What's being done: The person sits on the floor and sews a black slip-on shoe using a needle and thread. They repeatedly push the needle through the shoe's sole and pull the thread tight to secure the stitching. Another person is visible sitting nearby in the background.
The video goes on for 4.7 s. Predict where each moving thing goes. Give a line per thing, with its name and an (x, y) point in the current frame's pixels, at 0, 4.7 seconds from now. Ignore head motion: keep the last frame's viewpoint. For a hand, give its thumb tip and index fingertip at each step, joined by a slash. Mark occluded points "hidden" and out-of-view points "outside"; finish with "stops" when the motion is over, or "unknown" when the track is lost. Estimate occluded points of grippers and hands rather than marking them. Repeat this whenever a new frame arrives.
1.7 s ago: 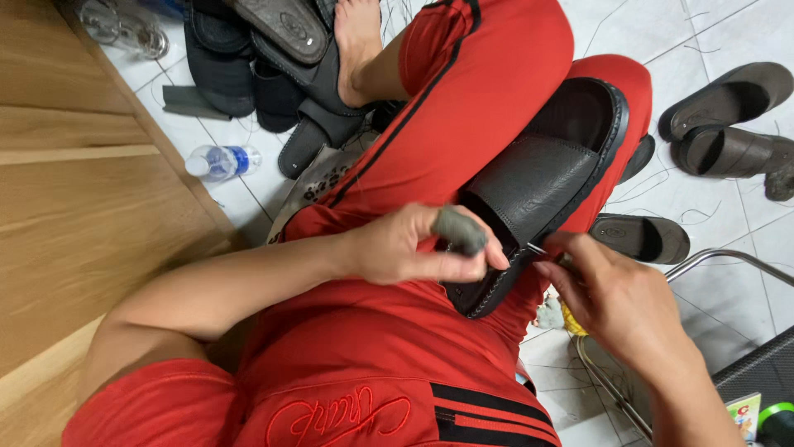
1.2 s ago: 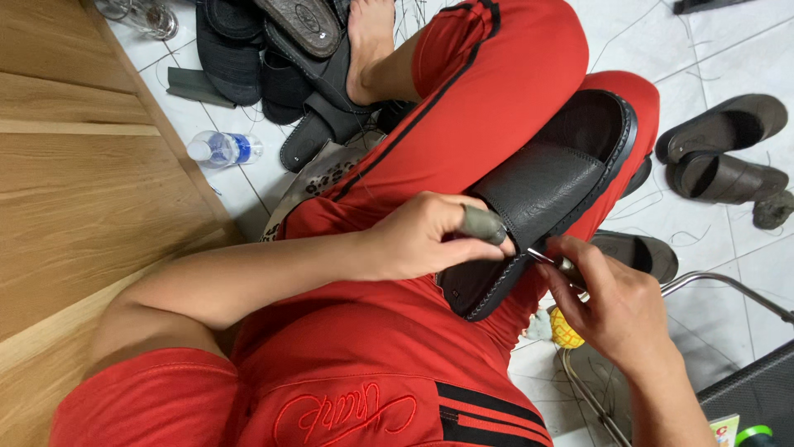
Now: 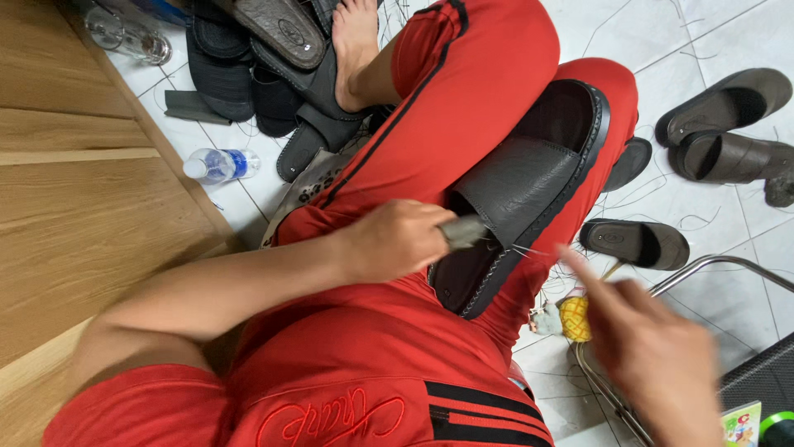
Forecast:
left hand: (457, 248)/(455, 243) (407, 204)/(402, 155)
right hand: (608, 305)/(583, 256) (606, 296)/(611, 267)

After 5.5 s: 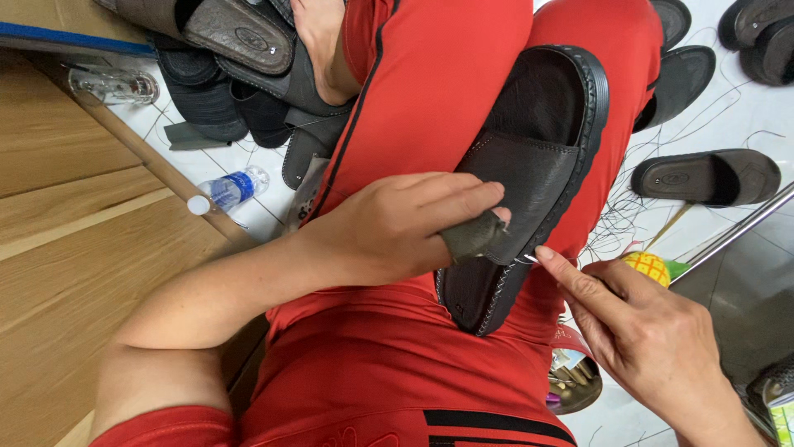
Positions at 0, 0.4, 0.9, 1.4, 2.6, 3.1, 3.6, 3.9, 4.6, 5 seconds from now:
black slide sandal: (526, 186) (512, 178) stops
sewing awl: (541, 263) (543, 260) (545, 255) (547, 251) hidden (575, 278) (560, 273) (571, 270) (597, 263) (543, 262)
thin sewing thread: hidden hidden hidden (465, 276) (391, 191) (392, 187) (391, 182) (539, 255) (516, 259) (504, 262)
left hand: (493, 234)/(492, 214) (555, 220)/(536, 252) (563, 225)/(550, 242) (443, 291)/(436, 287) (541, 280)/(517, 285) (518, 334)/(505, 329) (511, 326)/(495, 325) (459, 264)/(417, 270) (324, 88)/(348, 77) (469, 274)/(523, 143)
right hand: (576, 301)/(549, 259) (583, 298)/(577, 274) (566, 274)/(577, 281) (549, 281)/(557, 260) (620, 328)/(575, 281) (536, 285)/(523, 242) (531, 279)/(523, 265) (723, 291)/(740, 281) (539, 272)/(536, 277) (571, 304)/(549, 257)

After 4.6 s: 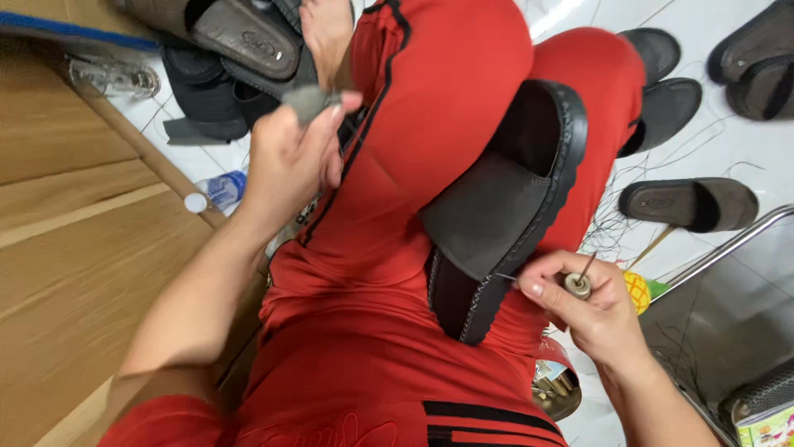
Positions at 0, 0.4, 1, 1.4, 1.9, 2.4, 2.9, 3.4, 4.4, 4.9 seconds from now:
black slide sandal: (501, 211) (501, 211) (512, 226) (493, 227) (493, 227) (493, 227) (493, 227) (493, 227) (522, 213) (523, 207)
sewing awl: (579, 282) (530, 279) (527, 270) (534, 270) (571, 289) (606, 309) (596, 305) (586, 301) (543, 282) (532, 267)
thin sewing thread: (505, 276) (490, 283) (469, 293) (452, 301) (506, 279) (371, 233) (527, 303) (508, 291) hidden hidden
left hand: (331, 107)/(354, 97) (460, 288)/(516, 171) (489, 274)/(515, 186) (446, 290)/(460, 285) (460, 286)/(464, 268) (520, 359)/(527, 344) (452, 332)/(448, 324) (372, 296)/(387, 311) (488, 304)/(543, 166) (492, 307)/(525, 183)
right hand: (526, 288)/(523, 292) (554, 319)/(536, 275) (552, 329)/(535, 275) (540, 297)/(551, 284) (602, 336)/(576, 267) (578, 324)/(544, 275) (745, 374)/(720, 360) (563, 341)/(561, 292) (564, 320)/(545, 271) (536, 291)/(535, 275)

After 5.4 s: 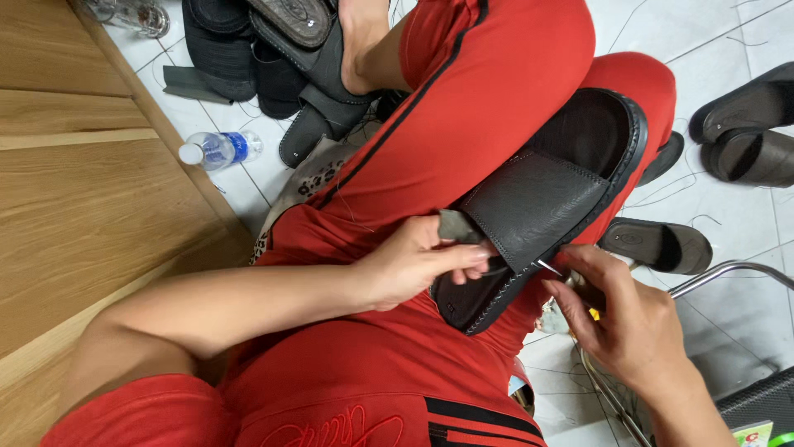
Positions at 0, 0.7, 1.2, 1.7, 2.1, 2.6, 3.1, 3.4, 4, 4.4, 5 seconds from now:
sewing awl: (568, 278) (594, 297) (612, 310) (605, 297) (599, 287) (596, 281) (557, 275) (578, 293) (570, 280) (585, 289) (605, 300)
thin sewing thread: (347, 209) (565, 271) (437, 193) (552, 276) (546, 278) (442, 126) (431, 136) (431, 136) (362, 213) (368, 217) (430, 176)
left hand: (486, 258)/(488, 262) (499, 236)/(467, 231) (517, 342)/(507, 336) (471, 229)/(456, 217) (438, 277)/(400, 278) (411, 41)/(416, 58) (522, 260)/(584, 183) (553, 264)/(612, 177) (492, 261)/(500, 260) (496, 277)/(501, 264) (543, 357)/(529, 348)
right hand: (554, 294)/(575, 259) (635, 328)/(614, 285) (548, 310)/(550, 292) (761, 362)/(771, 354) (564, 283)/(557, 279) (546, 284)/(544, 281) (577, 319)/(565, 269) (580, 304)/(562, 265) (560, 295)/(572, 268) (602, 327)/(586, 268) (579, 325)/(561, 296)

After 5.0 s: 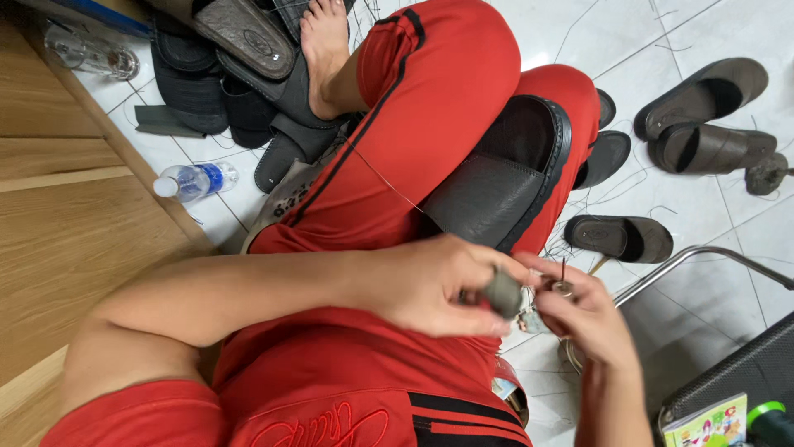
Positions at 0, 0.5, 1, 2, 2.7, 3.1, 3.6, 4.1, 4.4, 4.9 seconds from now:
sewing awl: (562, 286) (564, 283) (567, 280) (523, 260) (530, 257) (535, 259) (538, 257) (542, 276) (544, 287) (547, 304)
thin sewing thread: (387, 184) (499, 251) (502, 256) (372, 159) (434, 241) (386, 239) (331, 237) (530, 254) (401, 184) (397, 185)
left hand: (503, 337)/(490, 331) (441, 250)/(418, 254) (366, 162)/(396, 161) (478, 288)/(536, 158) (424, 267)/(409, 240) (449, 263)/(453, 264) (473, 256)/(473, 252) (434, 260)/(436, 261) (520, 269)/(501, 257) (503, 347)/(483, 340)
right hand: (541, 312)/(524, 287) (694, 368)/(715, 352) (529, 304)/(520, 284) (552, 297)/(529, 255) (529, 272)/(525, 258) (529, 273)/(533, 253) (530, 269)/(535, 243) (640, 309)/(613, 251) (576, 319)/(545, 284) (539, 319)/(539, 290)

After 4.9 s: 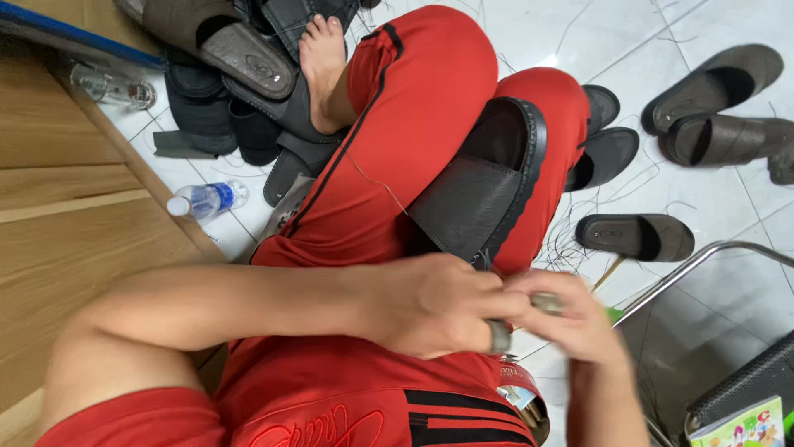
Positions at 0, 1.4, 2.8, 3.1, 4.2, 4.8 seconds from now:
sewing awl: (546, 302) (510, 257) (520, 259) hidden hidden (586, 279)
thin sewing thread: (382, 189) hidden (329, 242) (496, 248) (498, 254) (486, 243)
left hand: (486, 344)/(467, 338) (452, 276)/(492, 160) (463, 263)/(464, 263) (377, 213)/(409, 198) (399, 249)/(386, 233) (352, 201)/(388, 210)
right hand: (537, 317)/(537, 288) (541, 290)/(516, 250) (520, 275)/(520, 245) (631, 305)/(595, 258) unknown

